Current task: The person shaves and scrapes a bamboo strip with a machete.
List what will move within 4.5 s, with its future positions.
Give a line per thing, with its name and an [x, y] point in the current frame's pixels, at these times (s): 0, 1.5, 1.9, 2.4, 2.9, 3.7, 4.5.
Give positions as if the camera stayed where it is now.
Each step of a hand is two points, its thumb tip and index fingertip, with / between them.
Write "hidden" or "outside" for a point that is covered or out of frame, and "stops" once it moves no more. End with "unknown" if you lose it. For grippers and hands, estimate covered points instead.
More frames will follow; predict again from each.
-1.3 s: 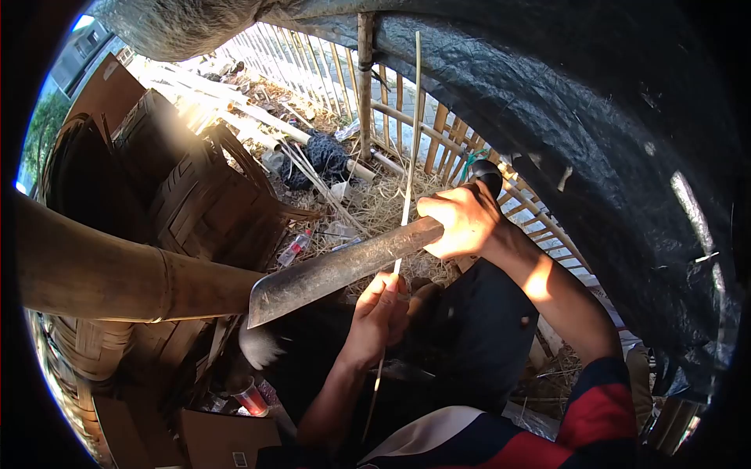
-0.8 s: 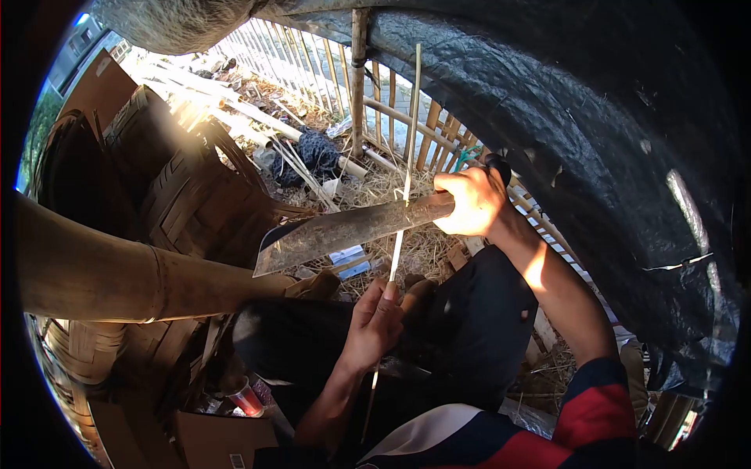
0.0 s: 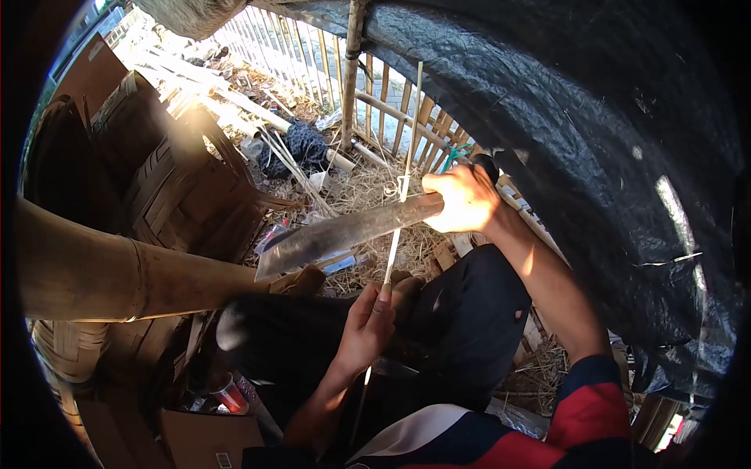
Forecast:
machete with black handle: [370, 224] [408, 157] [427, 141] [508, 130] [436, 148] [363, 257] [372, 98]
thin bamboo strip: [394, 244] [402, 275] [407, 275] [394, 264] [388, 274] [373, 272] [389, 245]
left hand: [390, 290]/[387, 310] [392, 313]/[392, 329] [395, 313]/[394, 328] [390, 291]/[393, 306] [383, 300]/[382, 296] [368, 286]/[375, 304] [377, 293]/[391, 305]
right hand: [429, 217]/[434, 199] [452, 193]/[465, 185] [465, 187]/[477, 186] [497, 168]/[500, 170] [476, 177]/[489, 159] [432, 243]/[425, 224] [397, 190]/[409, 202]

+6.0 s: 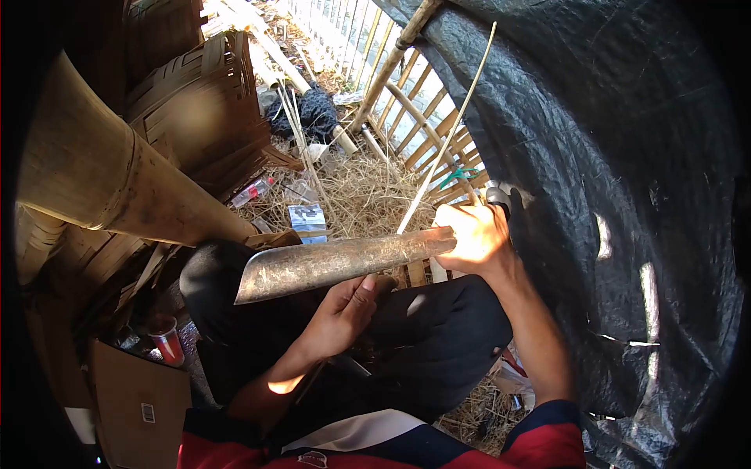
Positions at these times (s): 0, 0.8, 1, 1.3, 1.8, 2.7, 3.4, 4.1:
machete with black handle: [364, 256] [393, 241] [401, 237] [414, 228] [436, 209] [469, 171] [405, 236] [401, 249]
thin bamboo strip: [405, 223] [409, 224] [406, 228] [402, 236] [396, 241] [411, 267] [410, 267] [405, 273]
left hand: [371, 276]/[381, 303] [372, 279]/[386, 298] [370, 280]/[387, 298] [369, 282]/[386, 296] [369, 289]/[368, 310] [376, 312]/[364, 327] [375, 311]/[366, 331] [369, 316]/[359, 330]
right hand: [441, 248]/[443, 227] [467, 235]/[476, 223] [469, 234]/[481, 224] [479, 236]/[489, 222] [491, 241]/[497, 228] [503, 221]/[509, 223] [467, 236]/[480, 231] [460, 238]/[472, 238]

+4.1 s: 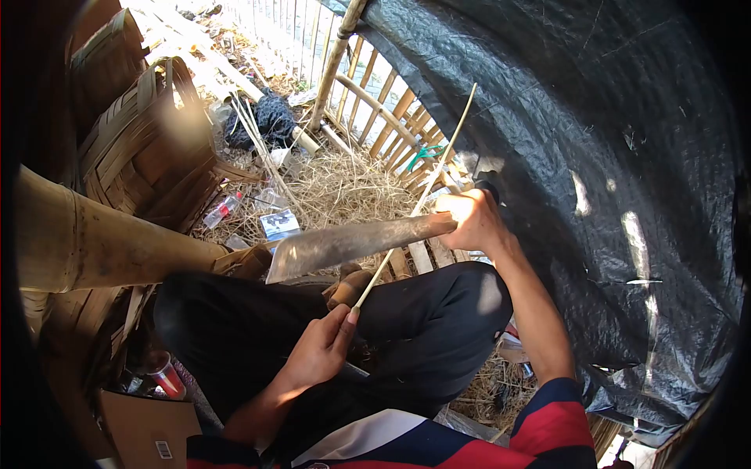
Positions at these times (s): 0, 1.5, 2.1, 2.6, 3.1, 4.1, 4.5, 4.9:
machete with black handle: [375, 238] [420, 131] [435, 165] [487, 117] [408, 144] [304, 177] [282, 200] [277, 208]
thin bamboo strip: [384, 263] [389, 283] [396, 284] [379, 252] [349, 281] [396, 121] [331, 141] [321, 150]
left hand: [355, 315]/[348, 331] [367, 322]/[356, 336] [374, 322]/[364, 337] [322, 340]/[318, 358] [293, 373]/[285, 381] [352, 182]/[363, 193] [320, 188]/[332, 209] [306, 193]/[327, 216]
right hand: [435, 215]/[448, 212] [464, 187]/[474, 186] [471, 189]/[476, 191] [500, 157]/[508, 157] [458, 174]/[470, 160] [390, 179]/[417, 167] [347, 178]/[362, 166] [349, 180]/[360, 165]

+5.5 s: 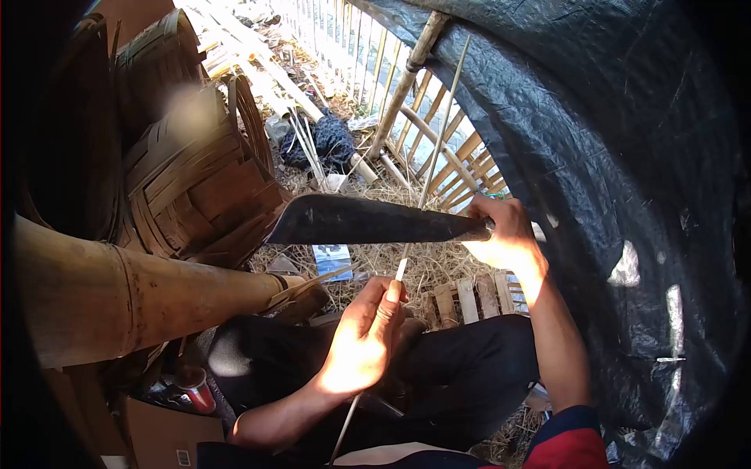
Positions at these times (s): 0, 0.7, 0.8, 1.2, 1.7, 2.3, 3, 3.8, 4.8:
machete with black handle: [393, 224] [384, 237] [389, 238] [421, 198] [485, 161] [497, 150] [497, 153] [556, 146] [367, 306]
thin bamboo strip: [406, 252] [433, 254] [435, 255] [450, 244] [464, 260] [481, 264] [481, 258] [452, 254] [431, 229]
left hand: [397, 288]/[408, 303] [418, 298]/[426, 312] [420, 299]/[429, 314] [430, 307]/[437, 320] [444, 316]/[448, 328] [452, 329]/[453, 340] [449, 329]/[452, 336] [424, 307]/[430, 314] [403, 297]/[409, 295]
right hand: [463, 236]/[473, 220] [447, 263]/[474, 235] [448, 263]/[475, 231] [473, 238]/[494, 216] [509, 202]/[520, 210] [519, 192]/[527, 205] [526, 196]/[529, 205] [560, 183]/[546, 214] [432, 311]/[459, 270]

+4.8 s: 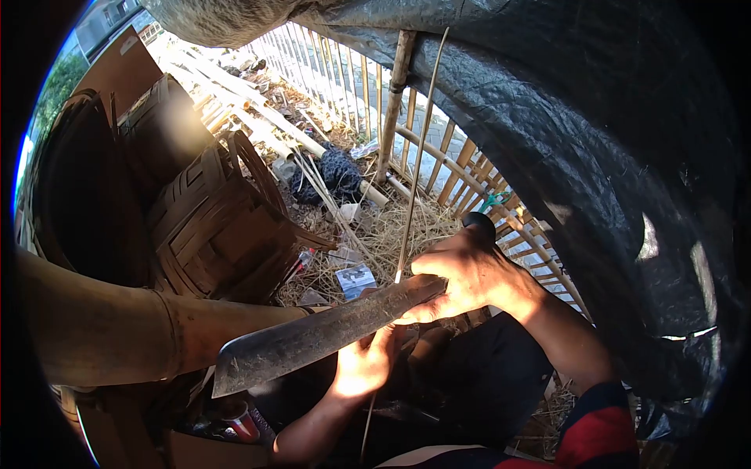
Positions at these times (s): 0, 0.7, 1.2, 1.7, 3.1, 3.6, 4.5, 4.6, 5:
machete with black handle: [352, 321] [368, 289] [375, 272] [405, 238] [469, 161] [369, 275] [392, 248] [384, 263] [462, 163]
thin bamboo strip: [404, 249] [395, 250] [387, 254] [384, 268] [411, 309] [402, 300] [408, 298] [406, 298] [421, 318]
left hand: [386, 311]/[393, 309] [388, 303]/[393, 308] [382, 307]/[383, 306] [383, 312]/[381, 310] [394, 354]/[401, 337] [391, 349]/[397, 327] [386, 354]/[395, 317] [391, 341]/[397, 325] [411, 348]/[411, 336]
right hand: [409, 320]/[433, 281] [431, 287]/[457, 256] [438, 276]/[463, 248] [459, 254]/[477, 230] [495, 200]/[504, 212] [419, 284]/[450, 256] [442, 265]/[471, 249] [434, 272]/[468, 252] [497, 204]/[504, 222]

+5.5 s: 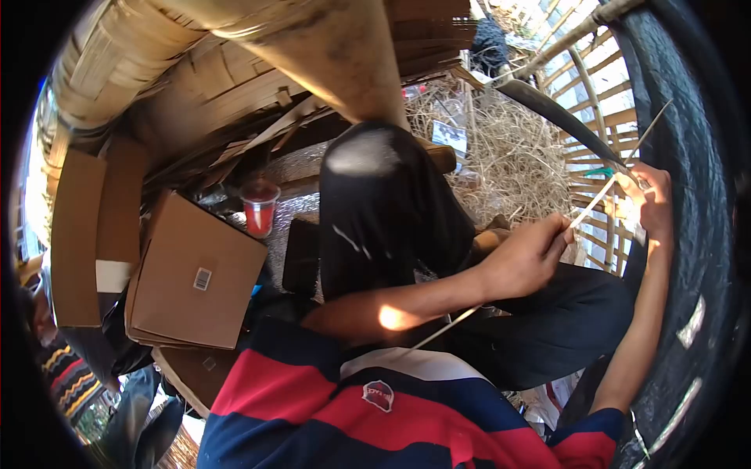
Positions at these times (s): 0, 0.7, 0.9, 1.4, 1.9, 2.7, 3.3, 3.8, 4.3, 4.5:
machete with black handle: [575, 127] [558, 180] [568, 169] [542, 186] [561, 142] [574, 156] [630, 118] [509, 187] [576, 140] [630, 115]
thin bamboo strip: [566, 230] [587, 202] [602, 185] [586, 163] [599, 171] [584, 172] [578, 199] [574, 172] [575, 199] [570, 214]
left hand: [566, 239]/[563, 243] [580, 214]/[572, 228] [591, 203]/[576, 215] [554, 204]/[560, 206] [589, 190]/[580, 212] [580, 181]/[571, 205] [581, 204]/[565, 224] [560, 192]/[553, 219] [580, 197]/[570, 218] [578, 214]/[562, 230]
right hand: [622, 173]/[634, 176] [613, 216]/[639, 203] [617, 209]/[642, 196] [586, 214]/[614, 190] [605, 194]/[627, 191] [612, 196]/[632, 192] [647, 178]/[643, 202] [565, 217]/[593, 192] [613, 183]/[630, 192] [645, 168]/[645, 200]

